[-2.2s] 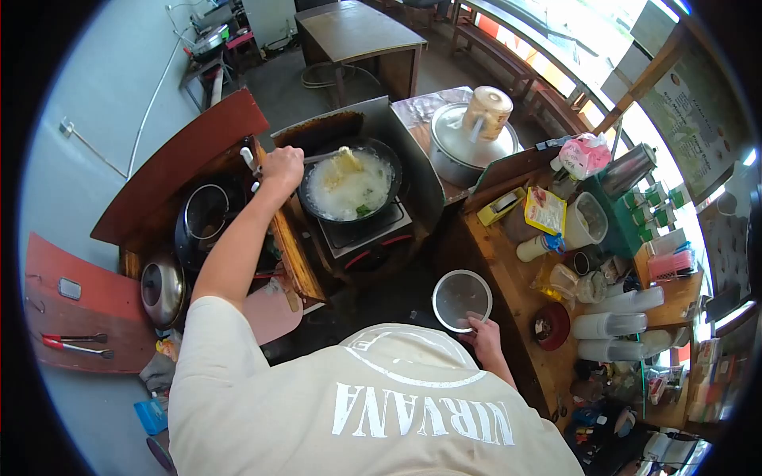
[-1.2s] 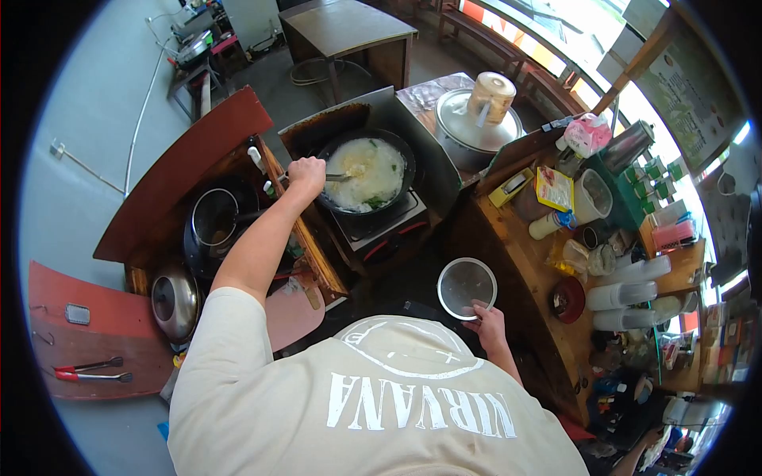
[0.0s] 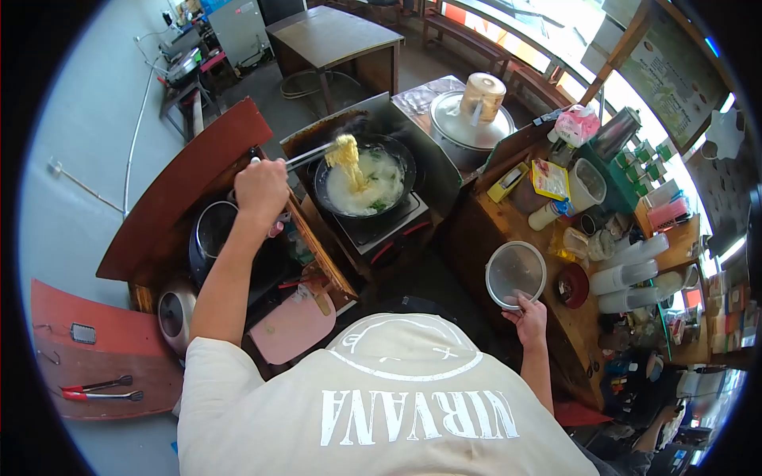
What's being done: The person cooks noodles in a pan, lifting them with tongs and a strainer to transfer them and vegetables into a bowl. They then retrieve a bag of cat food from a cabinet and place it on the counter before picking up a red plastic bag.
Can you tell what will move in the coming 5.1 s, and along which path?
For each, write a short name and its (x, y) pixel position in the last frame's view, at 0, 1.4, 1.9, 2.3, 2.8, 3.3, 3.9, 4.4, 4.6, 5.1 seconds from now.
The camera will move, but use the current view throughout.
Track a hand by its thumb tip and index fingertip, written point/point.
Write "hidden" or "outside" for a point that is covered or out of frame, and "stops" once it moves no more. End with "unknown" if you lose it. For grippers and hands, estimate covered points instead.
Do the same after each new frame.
metal tongs: (304, 158) (344, 172) (311, 164) (320, 200) (342, 188) (340, 188) (311, 172) (323, 206) (318, 210) (322, 224)
clear round plastic bowl with white rim: (516, 275) (495, 285) (484, 287) (484, 290) (492, 294) (491, 285) (478, 278) (472, 288) stops
yellow noodles: (346, 159) (366, 173) (353, 164) (356, 184) (359, 179) (359, 182) (355, 164) (352, 192) stops
left hand: (281, 171)/(277, 174) (326, 178)/(324, 181) (292, 185)/(285, 188) (302, 208)/(300, 206) (327, 186)/(326, 187) (325, 189)/(325, 191) (297, 192)/(288, 194) (307, 219)/(304, 219) (303, 225)/(300, 225) (313, 243)/(302, 238)
right hand: (523, 295)/(515, 291) (504, 301)/(497, 300) (494, 303)/(488, 302) (494, 306)/(488, 306) (502, 309)/(496, 308) (502, 301)/(497, 300) (491, 291)/(485, 291) (485, 303)/(480, 302) stops

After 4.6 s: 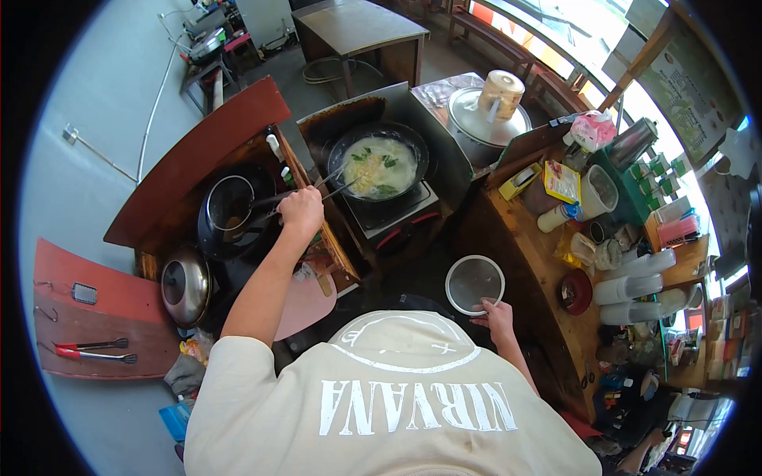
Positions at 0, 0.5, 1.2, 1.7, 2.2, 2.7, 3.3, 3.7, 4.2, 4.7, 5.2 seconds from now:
metal tongs: (327, 188) (330, 203) (333, 199) (330, 196) (329, 197) (328, 195) (353, 175) (342, 164) (326, 144) (346, 164) (361, 153)
clear round plastic bowl with white rim: (475, 286) (471, 284) (469, 278) (463, 281) (460, 283) (460, 282) (470, 283) (474, 283) (467, 276) (477, 287) (484, 293)
yellow noodles: (363, 175) (363, 175) (363, 175) (363, 175) (363, 175) (363, 175) (370, 170) (371, 169) (367, 141) (373, 175) (380, 166)
left hand: (311, 202)/(308, 201) (320, 220)/(309, 214) (326, 222)/(313, 215) (324, 224)/(310, 210) (324, 224)/(309, 209) (324, 222)/(309, 208) (338, 179)/(337, 183) (318, 174)/(316, 178) (304, 163)/(296, 164) (324, 165)/(323, 168) (342, 150)/(339, 153)
right hand: (486, 301)/(481, 300) (483, 299)/(477, 300) (478, 294)/(472, 294) (474, 297)/(469, 297) (469, 300)/(464, 299) (470, 297)/(466, 298) (480, 298)/(475, 298) (483, 298)/(478, 298) (478, 291)/(472, 292) (485, 303)/(480, 303) (492, 308)/(487, 309)

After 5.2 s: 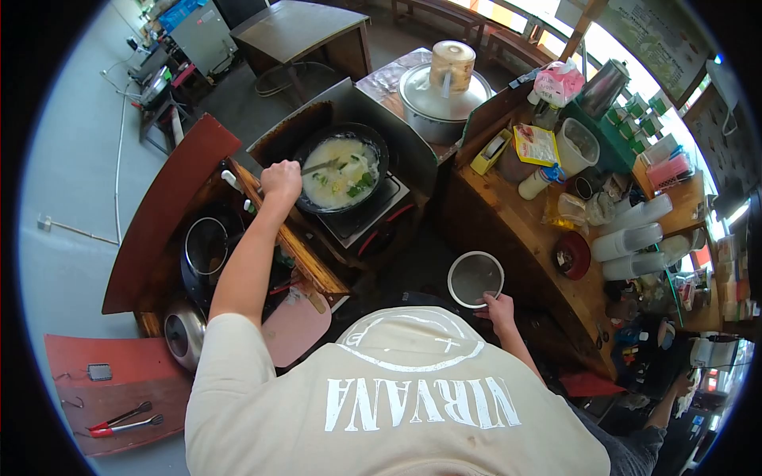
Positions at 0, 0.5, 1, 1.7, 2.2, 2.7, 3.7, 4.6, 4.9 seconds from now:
metal tongs: (313, 169) (309, 190) (278, 172) (296, 198) (289, 195) (292, 223) (297, 217) (338, 219) (337, 219)
clear round plastic bowl with white rim: (475, 280) (467, 273) (463, 276) (468, 285) (479, 278) (462, 257) (440, 323) (420, 337) (432, 339)
yellow noodles: (339, 174) (333, 179) (324, 166) (332, 183) (328, 173) stops
left hand: (292, 171)/(291, 175) (288, 202)/(288, 198) (258, 192)/(253, 196) (275, 213)/(274, 215) (283, 219)/(269, 218) (289, 254)/(274, 244) (291, 249)/(276, 237) (325, 245)/(314, 224) (325, 246)/(312, 224)
right hand: (486, 295)/(481, 295) (479, 287)/(475, 289) (474, 290)/(470, 291) (479, 302)/(475, 302) (490, 292)/(485, 293) (476, 268)/(472, 270) (446, 341)/(442, 339) (424, 353)/(421, 355) (435, 354)/(434, 354)

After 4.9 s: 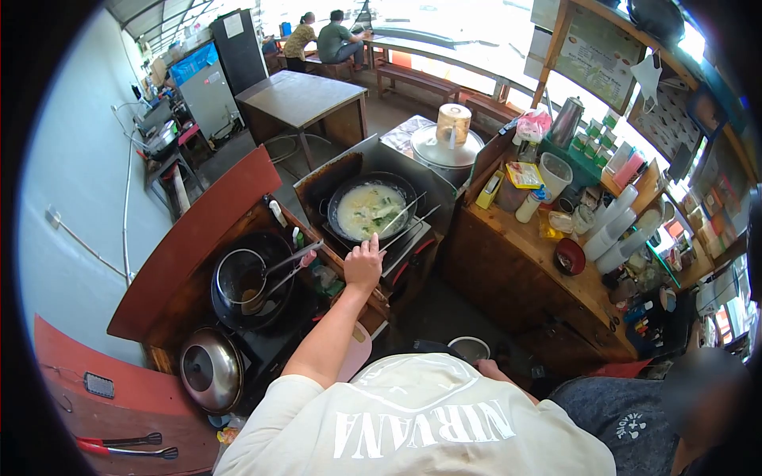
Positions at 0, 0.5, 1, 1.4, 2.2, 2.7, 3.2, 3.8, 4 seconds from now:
clear round plastic bowl with white rim: (469, 350) (475, 352) (500, 309) (681, 267) (451, 286) (437, 297) (437, 298) (555, 242) (561, 240)
right hand: (475, 362)/(473, 365) (480, 363)/(478, 365) (505, 326)/(501, 327) (668, 289)/(668, 272) (464, 308)/(454, 306) (449, 315)/(442, 316) (448, 316)/(442, 317) (561, 263)/(556, 263) (564, 263)/(561, 261)

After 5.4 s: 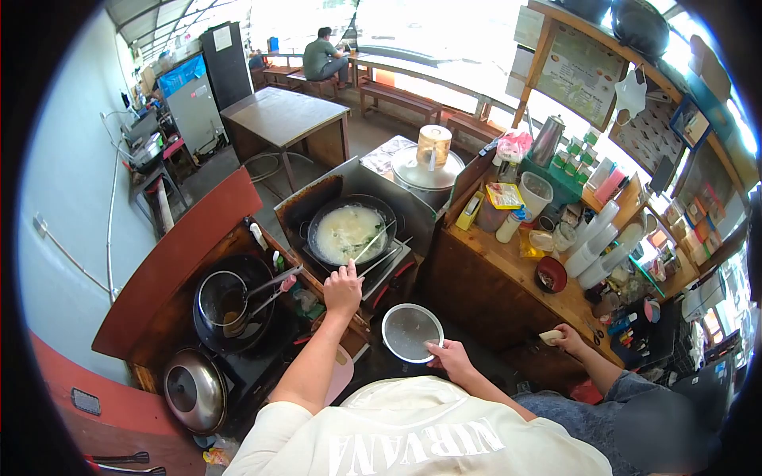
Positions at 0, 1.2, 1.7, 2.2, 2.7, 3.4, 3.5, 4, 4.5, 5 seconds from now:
metal tongs: (370, 258) (369, 255) (372, 255) (389, 264) (390, 267) (387, 264) (386, 264) (384, 259) (381, 255) (370, 250)
clear round plastic bowl with white rim: (412, 333) (407, 334) (409, 332) (410, 333) (418, 328) (422, 328) (422, 329) (416, 330) (432, 323) (422, 312)
left hand: (362, 280)/(350, 261) (361, 279)/(350, 260) (362, 281)/(352, 260) (364, 281)/(365, 265) (365, 281)/(365, 269) (364, 281)/(364, 268) (365, 281)/(364, 268) (364, 281)/(361, 264) (362, 277)/(357, 260) (357, 275)/(347, 256)
right hand: (427, 343)/(426, 347) (423, 343)/(421, 348) (425, 343)/(422, 348) (427, 343)/(424, 346) (432, 340)/(429, 343) (435, 343)/(432, 344) (436, 343)/(433, 345) (433, 343)/(431, 342) (448, 307)/(451, 310) (413, 298)/(409, 298)

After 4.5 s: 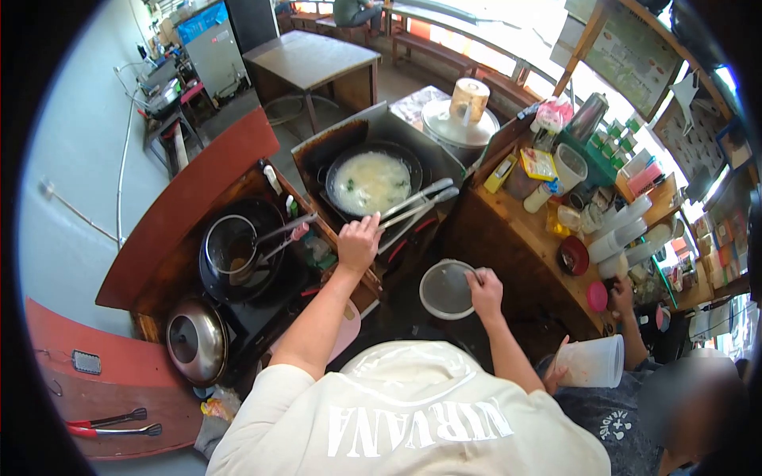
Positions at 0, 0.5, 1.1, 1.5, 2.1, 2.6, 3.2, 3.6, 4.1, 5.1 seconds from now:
metal tongs: (404, 209) (392, 203) (365, 201) (370, 193) (360, 183) (358, 165) (352, 189) (363, 169) stops
clear round plastic bowl with white rim: (449, 289) (439, 274) hidden hidden (420, 263) (429, 260) (456, 241) (456, 234) (449, 201) (379, 184)
left hand: (381, 232)/(377, 213) (375, 229)/(367, 207) (356, 220)/(348, 217) (358, 202)/(356, 207) (351, 202)/(342, 201) (345, 172)/(342, 177) (335, 187)/(332, 190) (347, 171)/(345, 173) (345, 168)/(344, 172) (342, 171)/(336, 169)
right hand: (469, 275)/(471, 278) (432, 258)/(427, 257) (416, 250)/(416, 242) (417, 250)/(416, 245) (420, 249)/(420, 248) (438, 246)/(438, 245) (472, 239)/(475, 239) (474, 233)/(478, 233) (469, 198)/(472, 201) (396, 173)/(396, 181)

